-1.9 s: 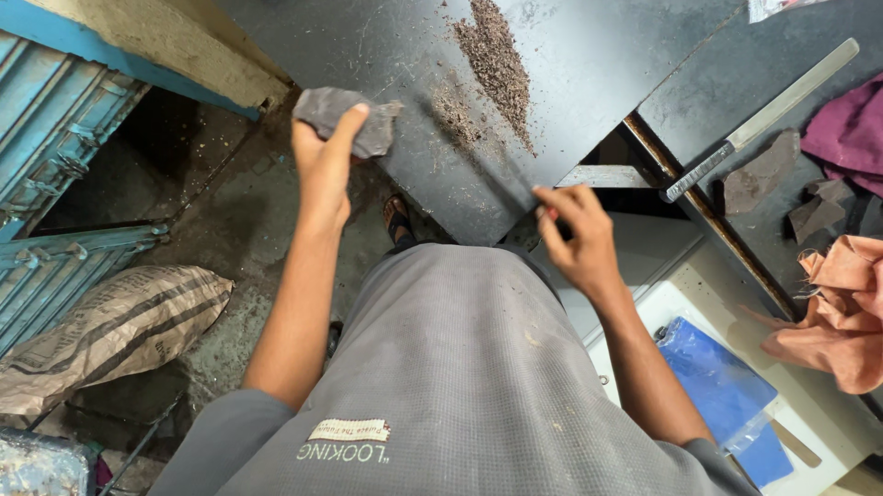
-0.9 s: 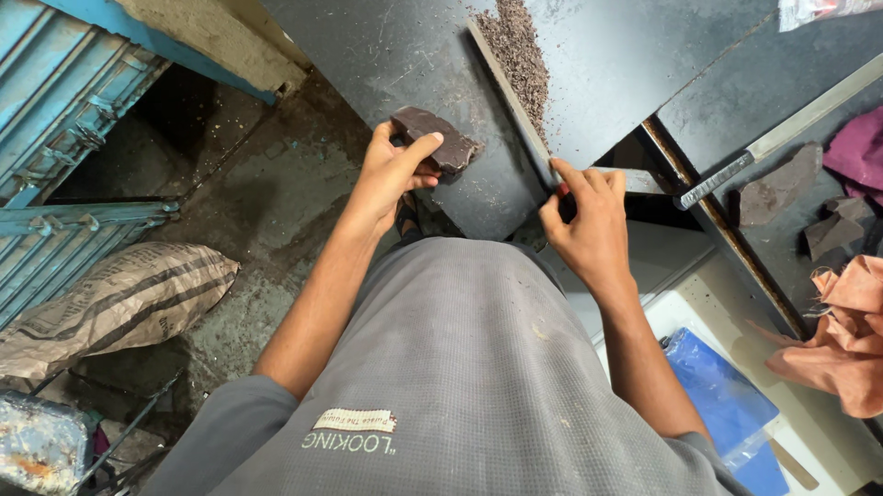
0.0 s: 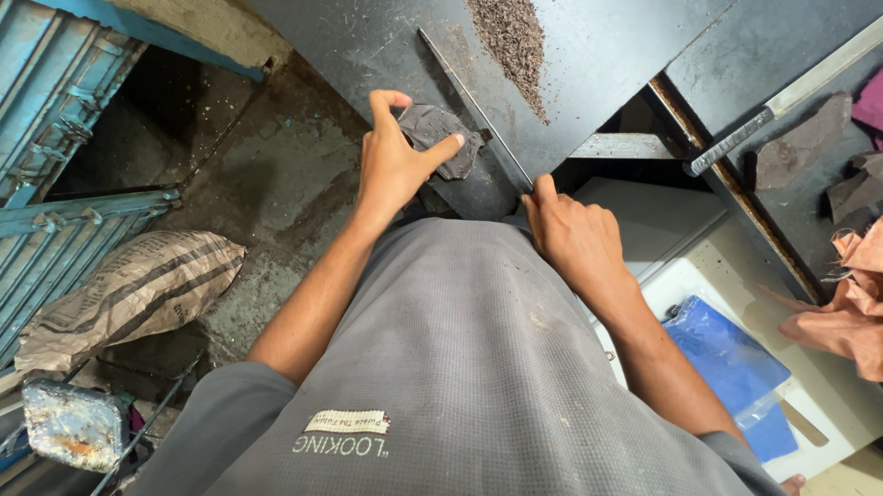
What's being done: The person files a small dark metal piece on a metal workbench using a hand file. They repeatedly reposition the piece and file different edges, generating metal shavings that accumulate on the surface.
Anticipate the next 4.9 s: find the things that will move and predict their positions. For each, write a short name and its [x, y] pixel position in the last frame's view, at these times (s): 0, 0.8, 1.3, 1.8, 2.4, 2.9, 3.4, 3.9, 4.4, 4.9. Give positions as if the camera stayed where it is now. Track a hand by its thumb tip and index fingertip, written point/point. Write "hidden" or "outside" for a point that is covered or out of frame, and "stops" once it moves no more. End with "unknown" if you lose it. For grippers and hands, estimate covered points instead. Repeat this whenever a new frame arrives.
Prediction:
dark brown slab piece: [440, 139] [469, 157] stops
long knife with red handle: [480, 114] [471, 115] [473, 126] [483, 145] [470, 129] [462, 130] [467, 132] [463, 118] [459, 100] [475, 95]
left hand: [457, 138]/[404, 102] [482, 177]/[453, 128] [480, 156]/[442, 105] [485, 69]/[454, 37] [489, 106]/[464, 56] [484, 108]/[457, 56] [490, 109]/[458, 55] [485, 112]/[438, 68] [459, 104]/[421, 68] [481, 144]/[471, 123]
right hand: [524, 200]/[547, 200] [541, 203]/[543, 191] [536, 200]/[536, 186] [535, 206]/[533, 190] [530, 205]/[532, 188] [525, 206]/[523, 190] [529, 203]/[531, 193] [522, 202]/[529, 184] [511, 188]/[532, 174] [548, 187]/[548, 175]

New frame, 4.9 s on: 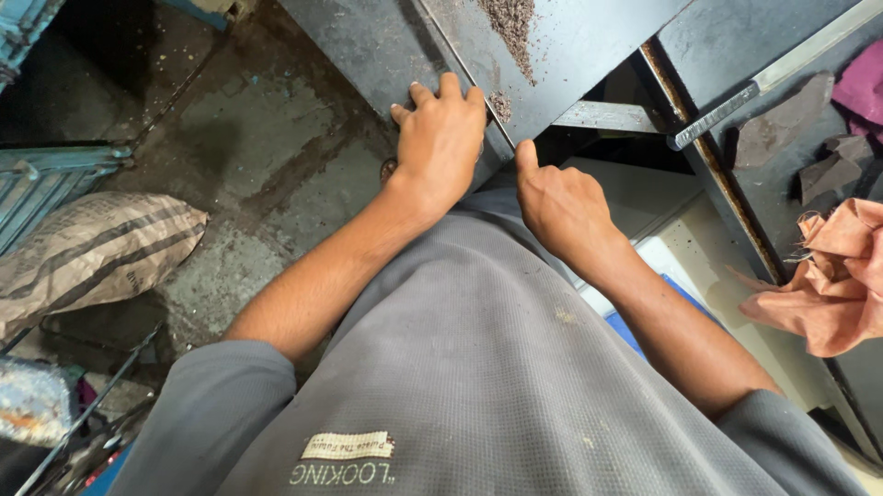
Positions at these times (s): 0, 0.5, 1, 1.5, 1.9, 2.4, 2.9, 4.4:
long knife with red handle: [466, 72] [461, 67] [443, 67] [440, 67] [442, 64] [448, 66] [449, 63] [437, 62]
left hand: [469, 126]/[459, 103] [463, 130]/[457, 104] [461, 131]/[449, 113] [460, 134]/[447, 119] [462, 128]/[446, 118] [463, 125]/[445, 110] stops
right hand: [536, 180]/[536, 167] [532, 185]/[530, 173] [525, 169]/[522, 153] [520, 175]/[522, 165] [508, 167]/[508, 154] [508, 175]/[510, 159] [517, 177]/[519, 156] [518, 176]/[512, 150]

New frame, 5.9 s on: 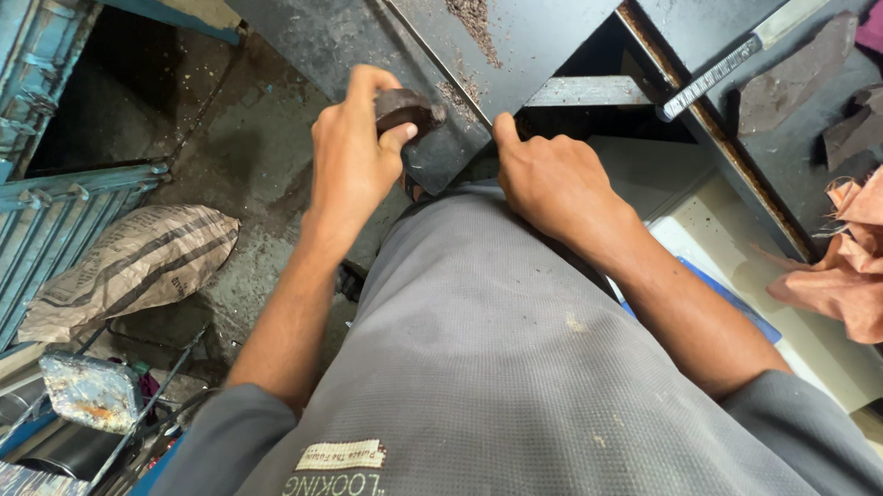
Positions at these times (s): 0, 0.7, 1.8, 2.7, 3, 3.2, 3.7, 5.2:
dark brown slab piece: [406, 112] [459, 143] [459, 141] [462, 144] [461, 139] [461, 140] [446, 123] [408, 108]
long knife with red handle: [439, 65] [428, 73] [404, 59] [406, 74] [404, 58] [406, 62] [393, 41] [386, 66]
left hand: [412, 121]/[388, 89] [437, 162]/[442, 140] [438, 159]/[444, 139] [441, 159]/[446, 143] [442, 164]/[446, 140] [444, 164]/[447, 139] [431, 144]/[429, 123] [428, 117]/[399, 98]
right hand: [511, 164]/[516, 139] [507, 168]/[506, 154] [493, 162]/[489, 132] [502, 173]/[500, 151] [493, 168]/[493, 144] [493, 168]/[491, 141] [478, 164]/[475, 124] [492, 159]/[492, 144]

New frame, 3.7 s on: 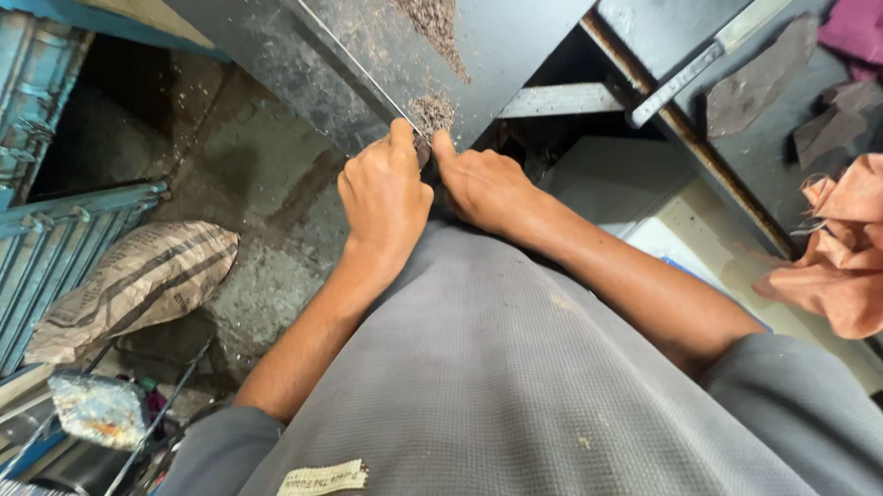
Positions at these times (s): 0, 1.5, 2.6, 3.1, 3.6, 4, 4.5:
dark brown slab piece: [421, 149] [382, 138] [402, 152] [402, 144] [355, 152] [319, 148] [267, 160]
long knife with red handle: [364, 73] [358, 99] [373, 95] [374, 85] [390, 74] [439, 58] [413, 137]
left hand: [409, 170]/[403, 151] [402, 145]/[372, 129] [423, 157]/[394, 150] [427, 147]/[393, 140] [375, 147]/[348, 139] [337, 143]/[308, 135] [271, 163]/[251, 142]
right hand: [457, 184]/[451, 145] [469, 179]/[468, 165] [471, 176]/[469, 157] [477, 182]/[472, 152] [456, 157]/[476, 137] [474, 142]/[493, 91] [513, 179]/[512, 164]

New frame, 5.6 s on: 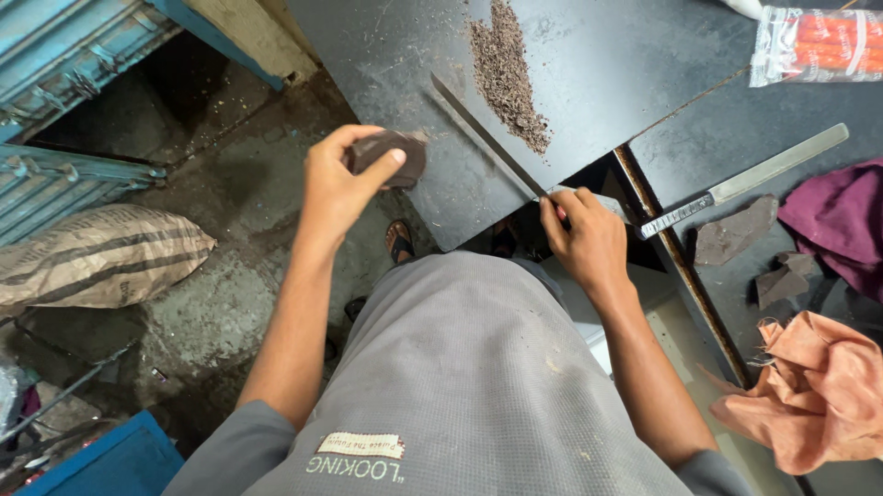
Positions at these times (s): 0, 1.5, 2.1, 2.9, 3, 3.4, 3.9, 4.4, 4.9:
dark brown slab piece: [388, 157] [437, 147] [441, 149] [439, 149] [440, 150] [445, 146] [442, 147] stops
long knife with red handle: [491, 141] [443, 103] [444, 110] [439, 92] [431, 97] [445, 88] [429, 86] [436, 98] [432, 101]
left hand: [398, 155]/[388, 137] [431, 160]/[430, 138] [409, 156]/[423, 145] [419, 150]/[427, 136] [419, 151]/[425, 143] [418, 150]/[426, 139] [416, 152]/[426, 142] [419, 143]/[426, 142] [414, 152]/[428, 141]
right hand: [542, 202]/[552, 204] [490, 195]/[504, 188] [486, 192]/[501, 189] [472, 174]/[489, 174] [466, 174]/[484, 173] [480, 168]/[494, 166] [472, 177]/[486, 173] [482, 190]/[496, 184] [477, 193]/[491, 184]

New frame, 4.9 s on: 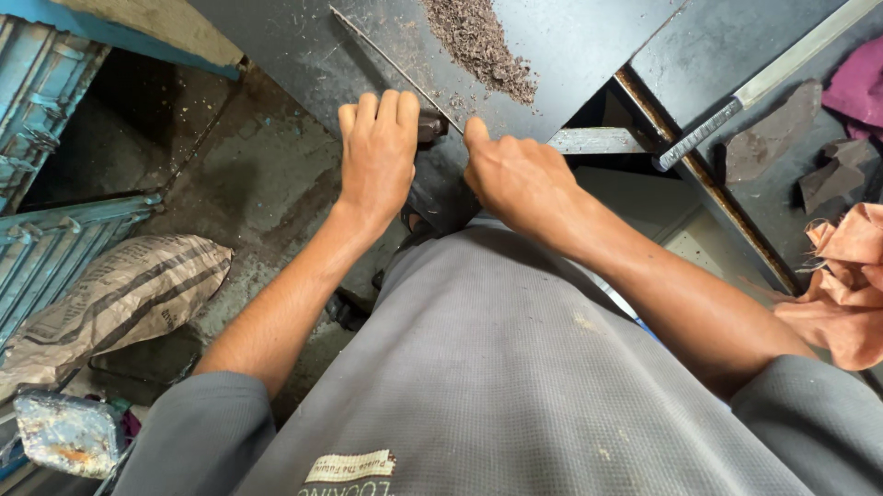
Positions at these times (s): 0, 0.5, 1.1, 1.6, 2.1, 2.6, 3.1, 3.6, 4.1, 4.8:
dark brown slab piece: [426, 128] [431, 140] [427, 126] [430, 128] [419, 125] [423, 115] [427, 131] [431, 124] [344, 102] [331, 146]
long knife with red handle: [400, 74] [400, 81] [400, 65] [412, 81] [381, 61] [392, 59] [407, 75] [411, 73] [466, 62] [456, 68]
left hand: [397, 135]/[409, 121] [405, 145]/[417, 132] [399, 147]/[408, 123] [398, 134]/[412, 117] [396, 125]/[409, 109] [391, 118]/[407, 99] [406, 139]/[412, 124] [398, 134]/[416, 106] [371, 112]/[344, 106] [351, 146]/[325, 125]
right hand: [477, 164]/[490, 150] [469, 170]/[485, 153] [456, 146]/[474, 132] [461, 156]/[476, 142] [455, 148]/[465, 131] [456, 144]/[467, 129] [475, 170]/[492, 157] [468, 158]/[481, 138] [490, 137]/[510, 133] [504, 178]/[527, 135]

